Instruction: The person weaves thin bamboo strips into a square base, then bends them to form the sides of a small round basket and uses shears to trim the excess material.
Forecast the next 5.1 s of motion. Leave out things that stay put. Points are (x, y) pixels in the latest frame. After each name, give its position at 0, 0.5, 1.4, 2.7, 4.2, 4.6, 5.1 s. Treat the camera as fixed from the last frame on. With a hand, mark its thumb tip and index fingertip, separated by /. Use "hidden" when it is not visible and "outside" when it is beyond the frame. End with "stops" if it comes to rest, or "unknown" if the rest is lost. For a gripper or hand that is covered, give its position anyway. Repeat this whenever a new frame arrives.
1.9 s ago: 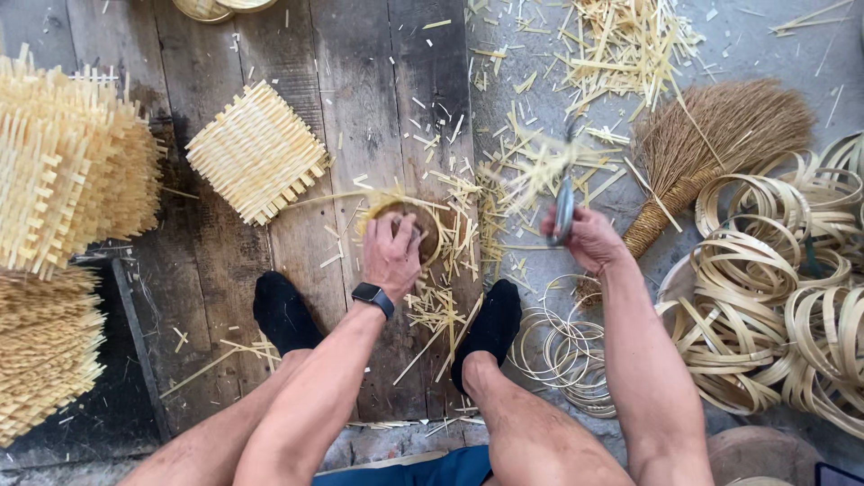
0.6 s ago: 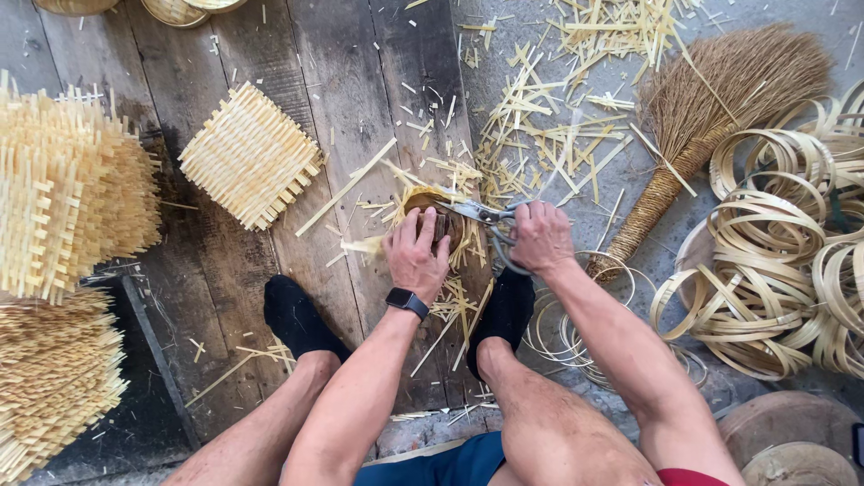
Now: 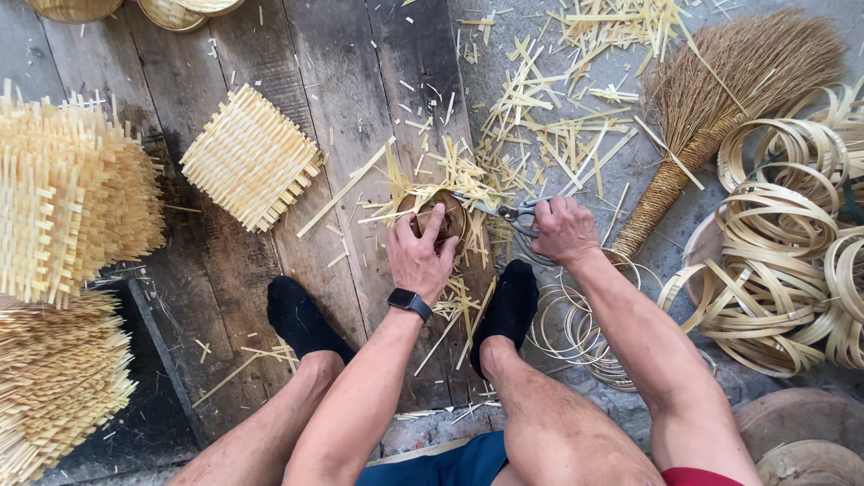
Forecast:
metal shears: (505, 213) (510, 208) (494, 215) (492, 210) (561, 177) stops
round wooden mold with knob: (436, 221) (431, 223) (418, 222) (425, 223) (440, 243) stops
small round woven bamboo basket: (433, 216) (428, 218) (418, 216) (425, 220) (440, 236) stops
left hand: (446, 240)/(438, 205) (443, 238)/(420, 204) (424, 245)/(430, 201) (422, 245)/(438, 211) (433, 210)/(432, 204) (414, 209)/(417, 206) (416, 251)/(422, 250)
right hand: (530, 222)/(544, 213) (534, 224)/(549, 212) (518, 224)/(533, 218) (523, 220)/(535, 210) (469, 228)/(475, 224) (468, 234)/(470, 238) (469, 239)/(473, 248)

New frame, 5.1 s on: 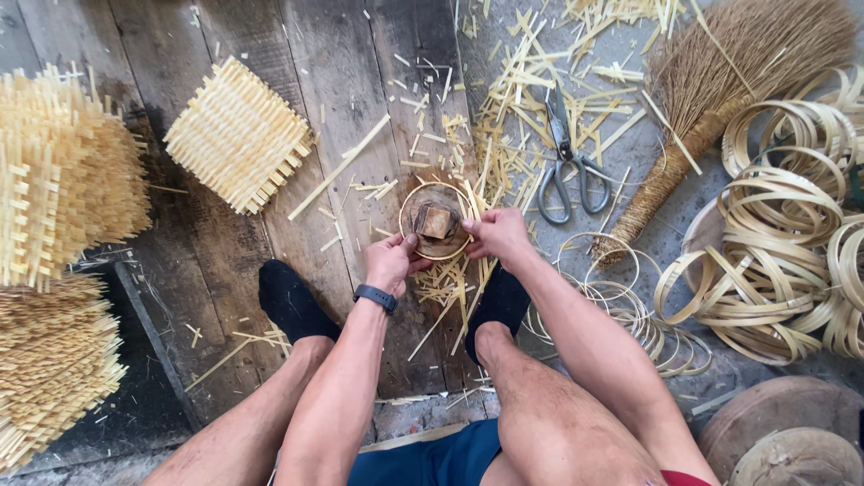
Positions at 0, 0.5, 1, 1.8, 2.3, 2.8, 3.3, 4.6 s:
round wooden mold with knob: (435, 221) (434, 224) (461, 229) (417, 223) (417, 221) (422, 223) (418, 213) hidden
small round woven bamboo basket: (436, 221) (430, 217) (379, 234) hidden hidden hidden hidden hidden
woven bamboo mat (basket blank): (239, 135) (239, 135) (239, 135) (239, 135) (235, 135) (220, 136) (339, 173) (412, 210)
left hand: (412, 234)/(419, 232) (414, 218)/(415, 204) (361, 187)/(365, 196) (381, 211)/(371, 196) (260, 192)/(250, 185) (209, 179)/(208, 182) (270, 179)/(267, 190) (368, 218)/(332, 204)
right hand: (466, 221)/(470, 231) (428, 241)/(447, 227) (488, 229)/(480, 224) (441, 226)/(438, 226) (453, 234)/(448, 242) (461, 233)/(456, 243) (485, 212)/(471, 216) (453, 222)/(455, 214)

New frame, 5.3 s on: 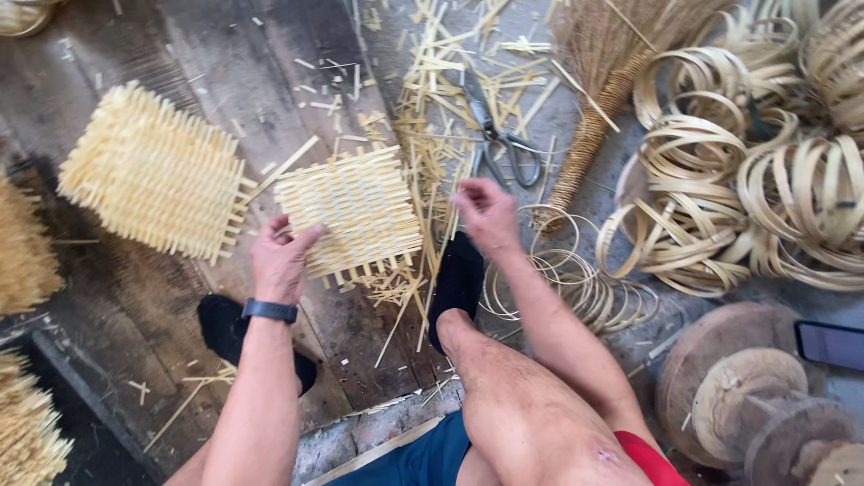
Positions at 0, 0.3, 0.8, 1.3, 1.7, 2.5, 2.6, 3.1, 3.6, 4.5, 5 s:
thin bamboo rim ring: hidden (536, 245) (411, 204) (418, 290) (409, 278) (389, 264) (388, 261) (390, 276) (375, 264) (358, 225) (361, 223)
left hand: (316, 229)/(293, 214) (290, 208)/(247, 200) (393, 196)/(413, 188) (352, 198)/(384, 254) (354, 203)/(384, 238) (355, 218)/(352, 236) (346, 217)/(351, 239) (370, 236)/(359, 264) (316, 218)/(333, 239) (321, 228)/(313, 221) (328, 226)/(317, 218)
right hand: (458, 200)/(464, 188) (550, 213)/(555, 202) (418, 243)/(424, 219) (398, 254)/(383, 240) (394, 238)/(387, 222) (409, 214)/(432, 242) (412, 215)/(427, 243) (406, 227)/(434, 253) (408, 240)/(402, 235) (392, 209)/(396, 199) (393, 207)/(396, 198)

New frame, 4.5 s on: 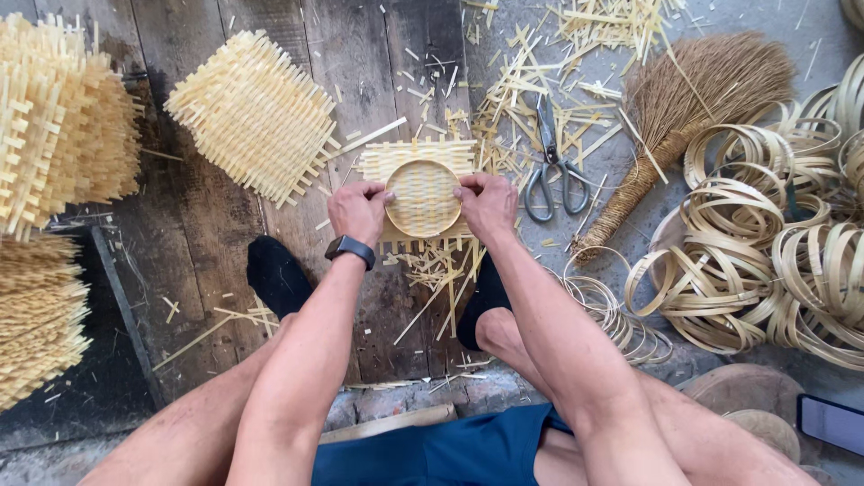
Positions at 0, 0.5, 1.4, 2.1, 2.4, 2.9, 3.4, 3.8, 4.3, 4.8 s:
metal shears: (551, 157) (551, 157) (551, 157) (551, 157) (551, 157) (551, 157) (547, 154) (542, 187) (495, 187) (502, 184)
round wooden mold with knob: hidden hidden hidden hidden hidden (433, 170) (424, 197) (435, 189) (443, 184) (444, 183)
woven bamboo mat (basket blank): (420, 190) (420, 190) (423, 189) (441, 178) (435, 181) (444, 159) (427, 189) (437, 178) (447, 170) (449, 168)
thin bamboo rim ring: (423, 198) (425, 198) (429, 200) (436, 187) (433, 191) (429, 193) (424, 195) (434, 188) (442, 181) (443, 180)
left hand: (389, 193)/(382, 185) (392, 194)/(384, 185) (396, 189)/(394, 179) (433, 147)/(432, 149) (430, 147)/(428, 153) (425, 184)/(422, 169) (430, 221)/(428, 185) (426, 203)/(454, 175) (446, 199)/(433, 157) (439, 203)/(448, 159)
right hand: (459, 190)/(463, 183) (460, 189)/(464, 182) (457, 193)/(467, 194) (457, 183)/(455, 194) (452, 160)/(464, 179) (607, 140)/(631, 130) (543, 208)/(567, 187) (524, 212)/(545, 210) (511, 210)/(533, 203) (528, 197)/(536, 192)

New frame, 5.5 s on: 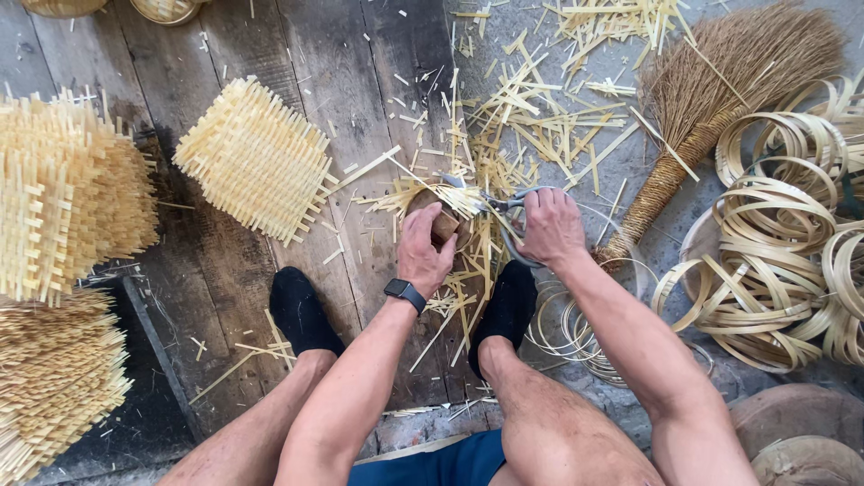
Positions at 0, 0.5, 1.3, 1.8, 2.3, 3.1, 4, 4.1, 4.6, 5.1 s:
metal shears: (499, 205) (496, 204) (489, 205) (496, 207) (501, 208) (587, 186) (559, 151) (561, 159) stops
round wooden mold with knob: (435, 219) (430, 219) (433, 222) (430, 223) (432, 220) (429, 210) (439, 229) (447, 231) (441, 233) (438, 241)
woven bamboo mat (basket blank): (433, 212) (430, 213) (433, 218) (432, 219) (432, 219) (430, 210) (441, 225) (448, 227) (442, 233) (438, 240)
thin bamboo rim ring: (435, 216) (430, 217) (433, 221) (432, 221) (432, 220) (430, 210) (441, 225) (448, 227) (442, 233) (438, 240)
left hand: (449, 237)/(436, 205) (425, 242)/(438, 209) (427, 242)/(435, 207) (437, 238)/(434, 207) (417, 243)/(437, 205) (443, 229)/(401, 192) (429, 205)/(427, 198) (435, 207)/(437, 199) (414, 211)/(421, 210) (417, 250)/(422, 254)
right hand: (519, 223)/(539, 209) (528, 212)/(537, 207) (517, 219)/(532, 208) (528, 219)/(537, 210) (532, 214)/(542, 207) (568, 207)/(598, 218) (538, 205)/(558, 177) (501, 216)/(508, 197) (475, 231)/(476, 232) (470, 238)/(474, 244)

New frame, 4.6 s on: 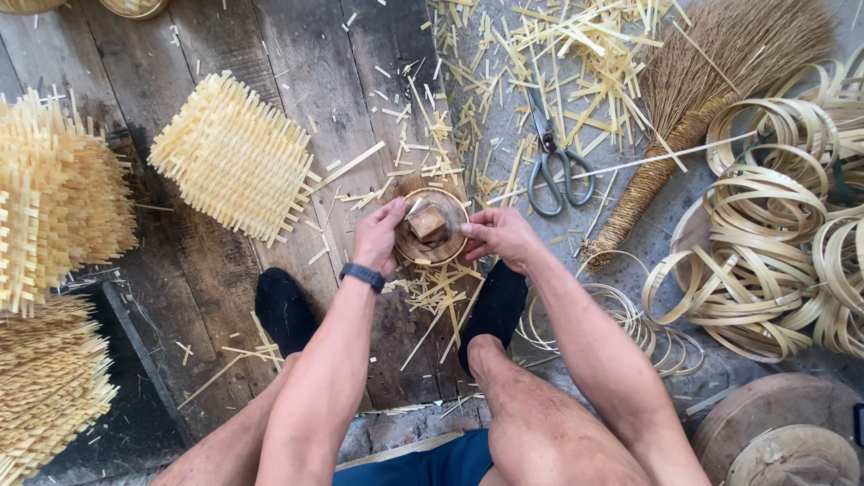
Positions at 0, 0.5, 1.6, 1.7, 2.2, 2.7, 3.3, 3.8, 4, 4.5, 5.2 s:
round wooden mold with knob: (429, 227) (426, 235) (443, 253) (433, 248) (415, 232) (418, 229) hidden hidden hidden hidden hidden
woven bamboo mat (basket blank): (431, 227) (427, 235) (94, 3) hidden hidden hidden hidden hidden hidden hidden hidden
square woven bamboo mat: (235, 158) (235, 158) (235, 158) (235, 158) (235, 165) (261, 164) (414, 231) stops
thin bamboo rim ring: (431, 227) (427, 235) (94, 3) hidden hidden hidden hidden hidden hidden hidden hidden
thin bamboo rim ring: hidden hidden hidden hidden hidden hidden hidden hidden hidden (620, 296) (504, 260)
left hand: (402, 205)/(408, 204) (406, 245)/(411, 249) (311, 159)/(327, 178) (385, 204)/(393, 222) (311, 212)/(251, 177) (292, 212)/(295, 218) (383, 240)/(367, 223) (382, 239)/(374, 225) (382, 237)/(369, 219) (336, 212)/(304, 200) (482, 226)/(496, 220)
right hand: (464, 224)/(464, 225) (459, 232)/(463, 237) (457, 251)/(452, 249) (454, 250)/(442, 245) (441, 237)/(436, 243) (476, 222)/(470, 217) (449, 230)/(456, 219) (449, 228)/(457, 217) (483, 216)/(487, 211) (608, 273)/(599, 262) (516, 250)/(528, 218)

